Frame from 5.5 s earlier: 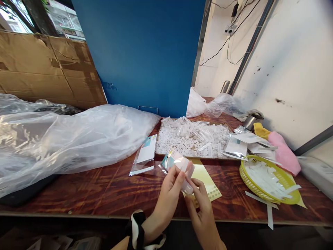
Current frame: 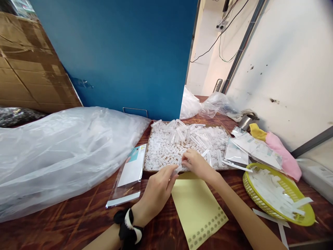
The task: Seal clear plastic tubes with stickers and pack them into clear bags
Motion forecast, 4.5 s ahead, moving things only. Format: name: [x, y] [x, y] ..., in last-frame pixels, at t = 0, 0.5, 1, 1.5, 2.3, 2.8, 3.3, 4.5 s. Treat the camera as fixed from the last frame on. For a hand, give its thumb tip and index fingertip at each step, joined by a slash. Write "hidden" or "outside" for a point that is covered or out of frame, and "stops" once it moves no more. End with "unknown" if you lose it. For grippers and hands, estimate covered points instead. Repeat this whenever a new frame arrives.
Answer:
small bunch of clear plastic tubes: [180, 169] [178, 165] [178, 167] [178, 171] [177, 172] [176, 171] [173, 167] [177, 172]
left hand: [175, 175]/[179, 168] [174, 172]/[178, 163] [174, 172]/[178, 164] [174, 176]/[179, 169] [174, 176]/[178, 170] [174, 174]/[178, 168] [171, 171]/[170, 167] [174, 176]/[177, 174]
right hand: [184, 161]/[184, 163] [182, 163]/[177, 160] [184, 166]/[181, 167] [182, 170]/[183, 175] [178, 145]/[178, 146] [188, 145]/[186, 142] [179, 166]/[180, 161] [179, 172]/[183, 179]

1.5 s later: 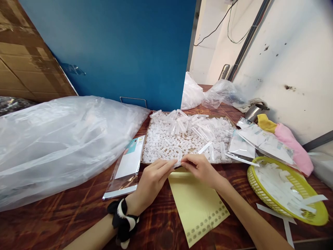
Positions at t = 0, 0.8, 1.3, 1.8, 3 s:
small bunch of clear plastic tubes: [177, 164] [176, 165] [174, 164] [171, 160] [176, 166]
left hand: [172, 170]/[178, 162] [173, 170]/[177, 163] [172, 168]/[177, 161] [169, 164]/[169, 160] [172, 169]/[176, 168]
right hand: [181, 163]/[182, 169] [178, 137]/[178, 138] [188, 137]/[186, 134] [178, 159]/[179, 154] [177, 166]/[182, 173]

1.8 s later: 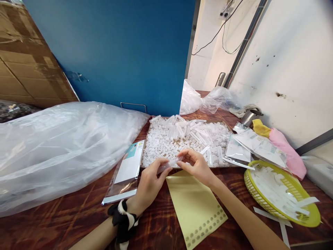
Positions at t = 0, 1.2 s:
small bunch of clear plastic tubes: [171, 164] [175, 169]
left hand: [169, 167]/[169, 163] [172, 173]/[175, 172]
right hand: [177, 163]/[178, 158] [177, 169]/[181, 177]

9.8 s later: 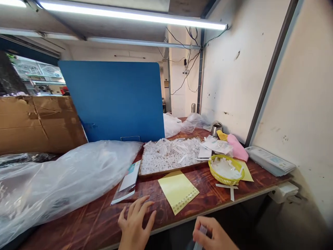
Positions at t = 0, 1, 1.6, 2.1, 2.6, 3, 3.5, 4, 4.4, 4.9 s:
small bunch of clear plastic tubes: [200, 236] [155, 151] [157, 167] [161, 166] [160, 168] [159, 170] [161, 171] [162, 171] stops
left hand: [152, 209]/[153, 202] [155, 154]/[156, 152] [158, 169]/[161, 166] [157, 171]/[161, 166] [157, 171]/[160, 167] [158, 172]/[160, 168] [159, 173]/[162, 170] [160, 173]/[162, 170] [160, 174]/[163, 171] [160, 175]/[164, 172]
right hand: [190, 235]/[196, 245] [169, 165]/[169, 166] [166, 155]/[167, 158] [164, 164]/[163, 167] [163, 167]/[163, 174] [179, 150]/[179, 151] [192, 137]/[195, 136] [189, 139]/[191, 139] stops

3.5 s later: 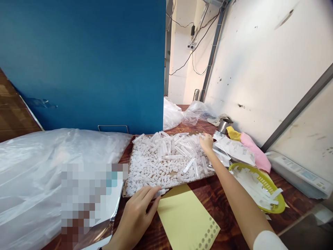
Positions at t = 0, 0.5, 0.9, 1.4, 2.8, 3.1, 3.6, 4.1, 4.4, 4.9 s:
small bunch of clear plastic tubes: [161, 192] [163, 193] [162, 194] [164, 196] [168, 201] [168, 201] [168, 201] [168, 200] stops
left hand: [158, 196]/[162, 189] [160, 198]/[163, 189] [159, 198]/[163, 192] [160, 200]/[166, 193] [165, 206]/[169, 197] stops
right hand: [199, 134]/[202, 133] [194, 136]/[196, 135] [193, 139]/[196, 138] [195, 137]/[196, 138] [196, 138]/[196, 138] [196, 138]/[196, 138] [195, 139]/[197, 138] [191, 140]/[195, 137] [191, 142]/[195, 140] [193, 139]/[195, 138]

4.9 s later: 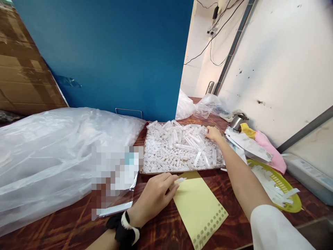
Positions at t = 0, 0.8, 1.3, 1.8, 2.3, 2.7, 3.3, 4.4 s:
small bunch of clear plastic tubes: [180, 181] [179, 180] [178, 179] [169, 171] [168, 170] [167, 169] [167, 170] [173, 172]
clear plastic tube: [206, 131] [184, 140] [182, 142] [181, 143] [184, 150] [185, 152] [184, 154] [175, 171]
left hand: [177, 185]/[180, 180] [176, 185]/[179, 180] [176, 184]/[179, 179] [170, 176]/[172, 169] [168, 173]/[170, 167] [168, 173]/[169, 166] [168, 174]/[170, 166] [167, 177]/[172, 174]
right hand: [204, 132]/[206, 131] [179, 143]/[179, 137] [176, 140]/[174, 141] [182, 148]/[179, 144] [186, 152]/[181, 148] [186, 152]/[184, 153] [183, 157]/[183, 156] [173, 176]/[174, 173]

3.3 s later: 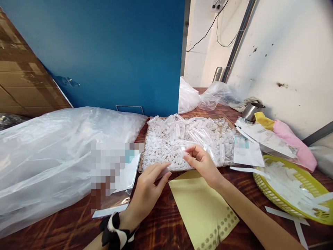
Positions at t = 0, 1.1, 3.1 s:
small bunch of clear plastic tubes: [168, 169] [173, 172] outside
clear plastic tube: [185, 152] [176, 171] hidden
left hand: [168, 173]/[171, 165] [167, 177]/[172, 174] unknown
right hand: [184, 155]/[185, 153] [173, 177]/[175, 173] outside

